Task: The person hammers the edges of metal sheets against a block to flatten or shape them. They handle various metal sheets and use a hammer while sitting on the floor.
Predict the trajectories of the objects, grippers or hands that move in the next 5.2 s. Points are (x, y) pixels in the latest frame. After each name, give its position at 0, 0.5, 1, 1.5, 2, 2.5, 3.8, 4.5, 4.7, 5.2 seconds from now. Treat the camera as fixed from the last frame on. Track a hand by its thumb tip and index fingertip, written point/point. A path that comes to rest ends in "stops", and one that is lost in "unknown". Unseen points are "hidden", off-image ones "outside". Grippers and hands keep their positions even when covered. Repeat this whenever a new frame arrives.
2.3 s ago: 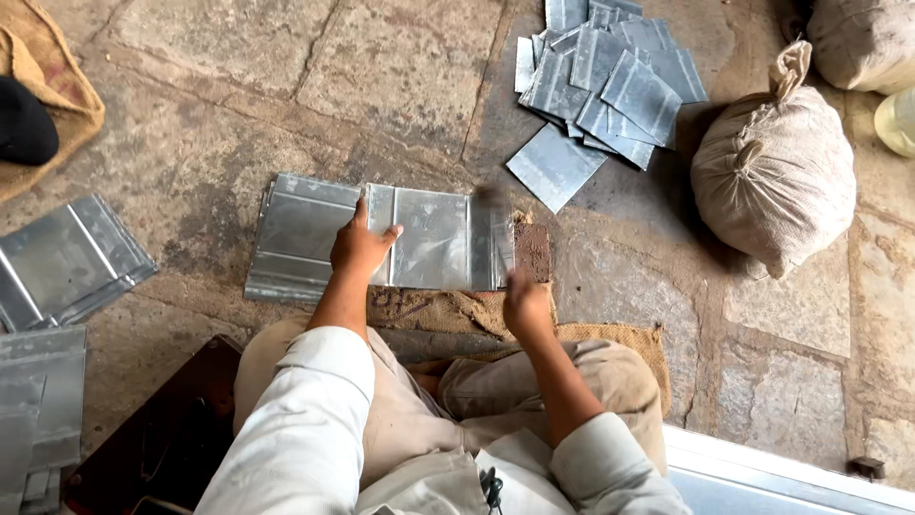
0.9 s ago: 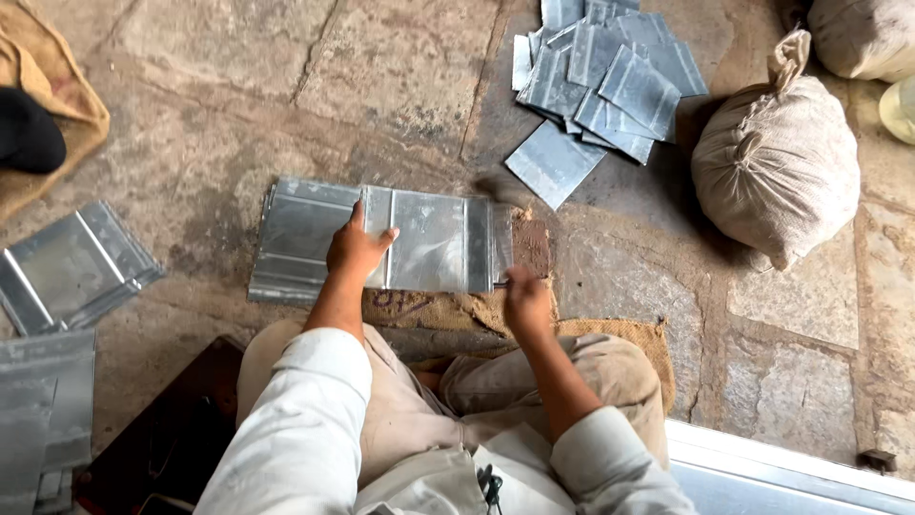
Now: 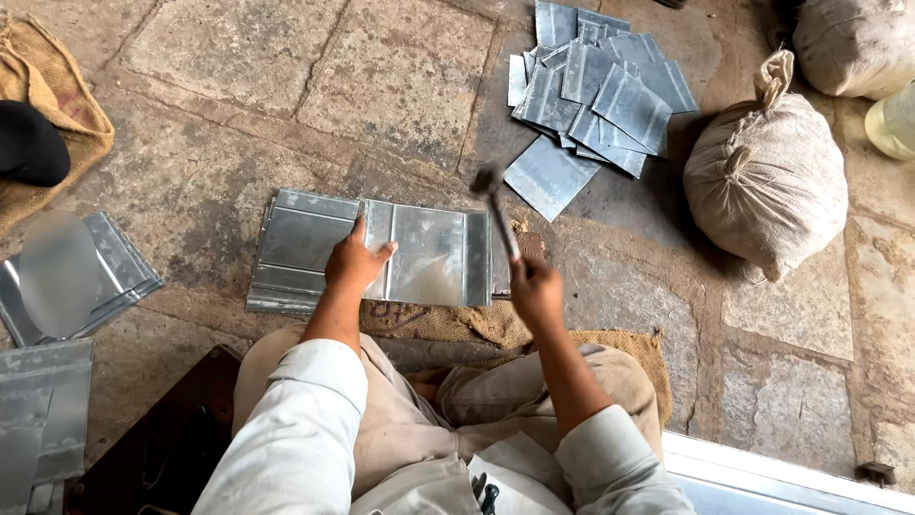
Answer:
metal hammer: (505, 226) (514, 234) (548, 200) (544, 196) (513, 229) (546, 247) (558, 221) (533, 223) (494, 260) (498, 262)
ridged galvanized metal sheet: (426, 255) (428, 256) (425, 261) (426, 262) (422, 257) (422, 251) (410, 261) (408, 252) stops
left hand: (398, 249)/(357, 218) (397, 250)/(358, 222) (395, 248)/(357, 219) (395, 250)/(356, 221) (392, 248)/(352, 220) (380, 244)/(352, 229) (366, 262)/(365, 240) (364, 256)/(366, 232) (363, 254)/(367, 232) (363, 248)/(367, 227)
right hand: (516, 262)/(513, 267) (520, 252)/(515, 276) (544, 253)/(530, 256) (545, 253)/(533, 256) (525, 270)/(516, 274) (545, 285)/(534, 297) (558, 270)/(564, 252) (530, 266)/(544, 244) (500, 289)/(507, 268) (500, 292)/(510, 271)

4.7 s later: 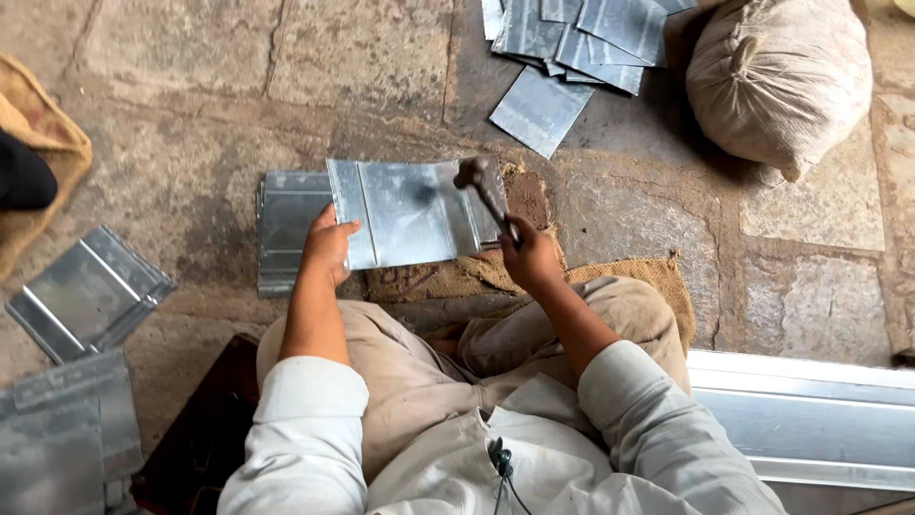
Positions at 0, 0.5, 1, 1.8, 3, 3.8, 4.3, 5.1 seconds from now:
metal hammer: (490, 205) (495, 206) (489, 209) (515, 191) (503, 223) (517, 216) (496, 190) (543, 244)
left hand: (358, 222)/(357, 198) (356, 216)/(356, 194) (356, 213)/(356, 188) (352, 215)/(351, 191) (343, 214)/(344, 187) (351, 217)/(352, 189) (354, 217)/(352, 190) (359, 231)/(355, 222)
right hand: (502, 234)/(505, 211) (501, 237)/(509, 214) (501, 245)/(504, 216) (521, 234)/(533, 206) (517, 253)/(521, 233) (531, 255)/(534, 239) (516, 225)/(519, 214) (534, 269)/(541, 271)

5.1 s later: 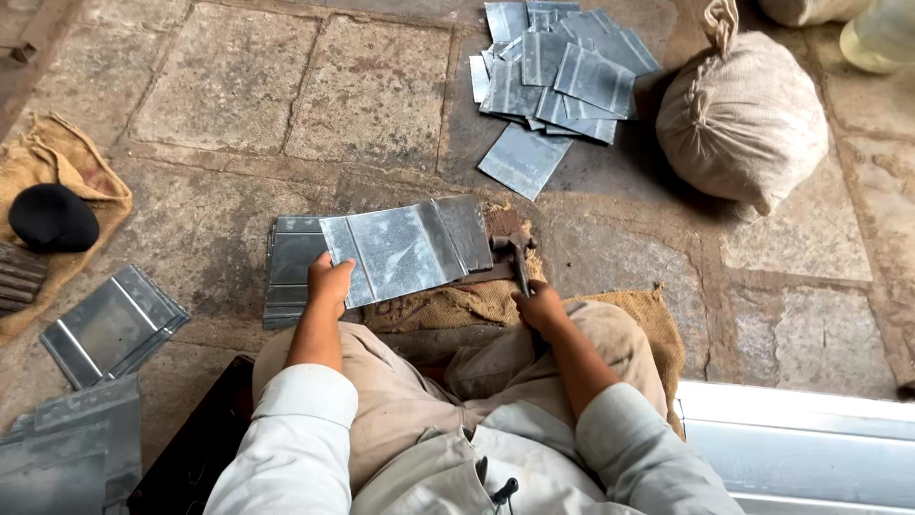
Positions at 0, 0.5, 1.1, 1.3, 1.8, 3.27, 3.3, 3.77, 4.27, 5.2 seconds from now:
metal hammer: (520, 272) (523, 268) (518, 266) (519, 267) (523, 265) (525, 276) (524, 275) (527, 278) (531, 279) (684, 223)
ridged galvanized metal sheet: (393, 253) (441, 183) (434, 247) (426, 238) (425, 235) (422, 252) (420, 253) (407, 249) (410, 250) (418, 251)
left hand: (351, 262)/(349, 254) (397, 218)/(397, 204) (378, 277)/(379, 237) (386, 269)/(348, 250) (396, 260)/(390, 268) (394, 262)/(375, 269) (392, 261)/(376, 269) (376, 257)/(352, 272) (381, 257)/(356, 272) (393, 256)/(359, 275)
right hand: (513, 295)/(521, 298) (508, 289)/(516, 291) (506, 288)/(514, 290) (506, 288)/(514, 291) (508, 288)/(517, 287) (508, 296)/(521, 298) (509, 295)/(520, 297) (508, 284)/(514, 297) (507, 288)/(508, 288) (640, 229)/(639, 223)

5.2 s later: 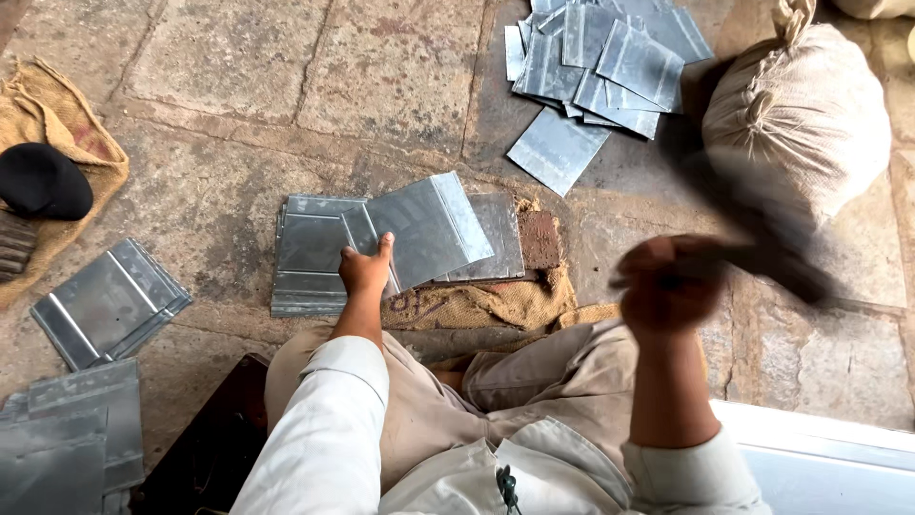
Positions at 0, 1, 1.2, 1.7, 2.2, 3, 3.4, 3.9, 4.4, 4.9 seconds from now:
metal hammer: (743, 255) (520, 272) (539, 234) (485, 280) (723, 342) (526, 270) (714, 223) (529, 230) (505, 275) (772, 324)
ridged galvanized metal sheet: (419, 233) (413, 231) (414, 228) (421, 236) (426, 237) (428, 240) (430, 242) (431, 240) (431, 247) (431, 249)
right hand: (689, 254)/(688, 246) (519, 293)/(521, 304) (538, 264)/(531, 278) (502, 294)/(507, 300) (687, 337)/(617, 299) (528, 282)/(520, 291) (670, 274)/(631, 269) (543, 262)/(537, 288) (533, 298)/(528, 310) (718, 324)/(652, 282)

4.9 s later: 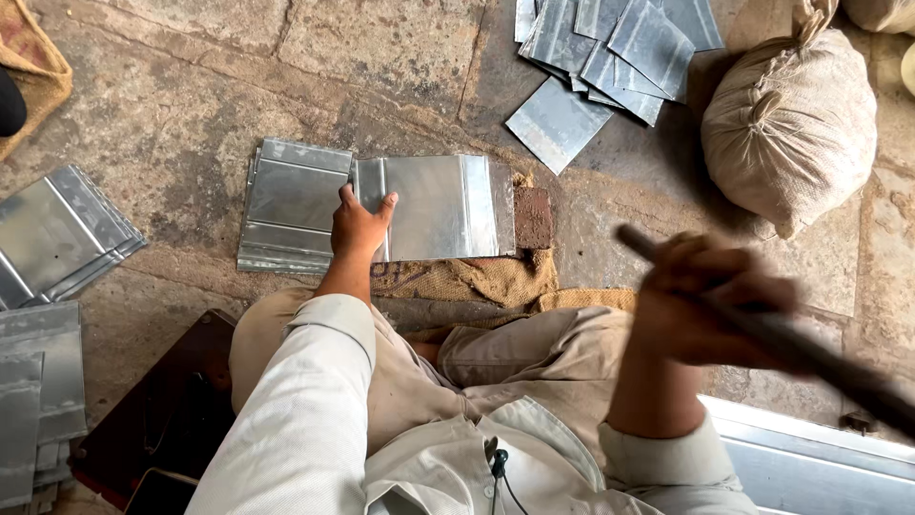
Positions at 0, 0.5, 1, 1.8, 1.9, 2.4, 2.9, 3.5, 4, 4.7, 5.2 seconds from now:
metal hammer: (793, 348) (661, 194) (516, 239) (539, 208) (661, 192) (511, 217) (591, 269) (769, 352) (820, 204) (823, 248) (554, 164)
right hand: (738, 338)/(675, 285) (647, 254)/(614, 259) (527, 261)/(524, 282) (558, 243)/(546, 265) (645, 249)/(612, 249) (518, 248)/(521, 269) (555, 271)/(543, 266) (687, 305)/(645, 273) (734, 253)/(703, 236) (775, 281)/(723, 241) (565, 220)/(547, 244)

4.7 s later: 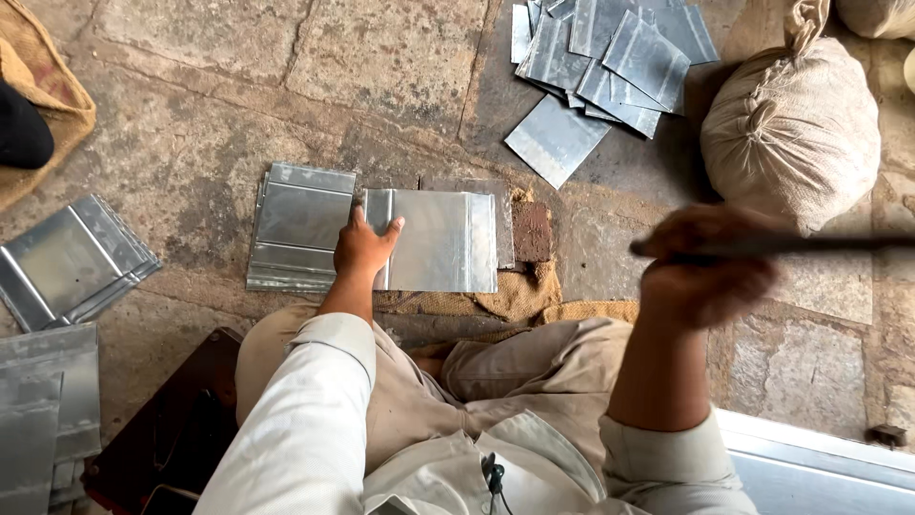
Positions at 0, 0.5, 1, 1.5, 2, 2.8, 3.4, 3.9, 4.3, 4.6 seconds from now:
metal hammer: (808, 243) (547, 178) (505, 230) (735, 226) (554, 143) (557, 193) (590, 203) (550, 212) (519, 223) (507, 234)
left hand: (403, 221)/(359, 207) (402, 220)/(358, 209) (400, 220)/(355, 207) (399, 219)/(354, 207) (397, 219)/(357, 211) (396, 214)/(353, 203) (394, 211)/(351, 204) (385, 212)/(345, 206) (383, 210)/(342, 203) (377, 206)/(343, 205)
right hand: (763, 278)/(711, 242) (562, 231)/(547, 256) (522, 249)/(519, 274) (659, 259)/(621, 234) (559, 212)/(551, 207) (552, 236)/(542, 237) (568, 253)/(556, 236) (540, 260)/(535, 265) (530, 271)/(531, 258) (522, 276)/(528, 266)

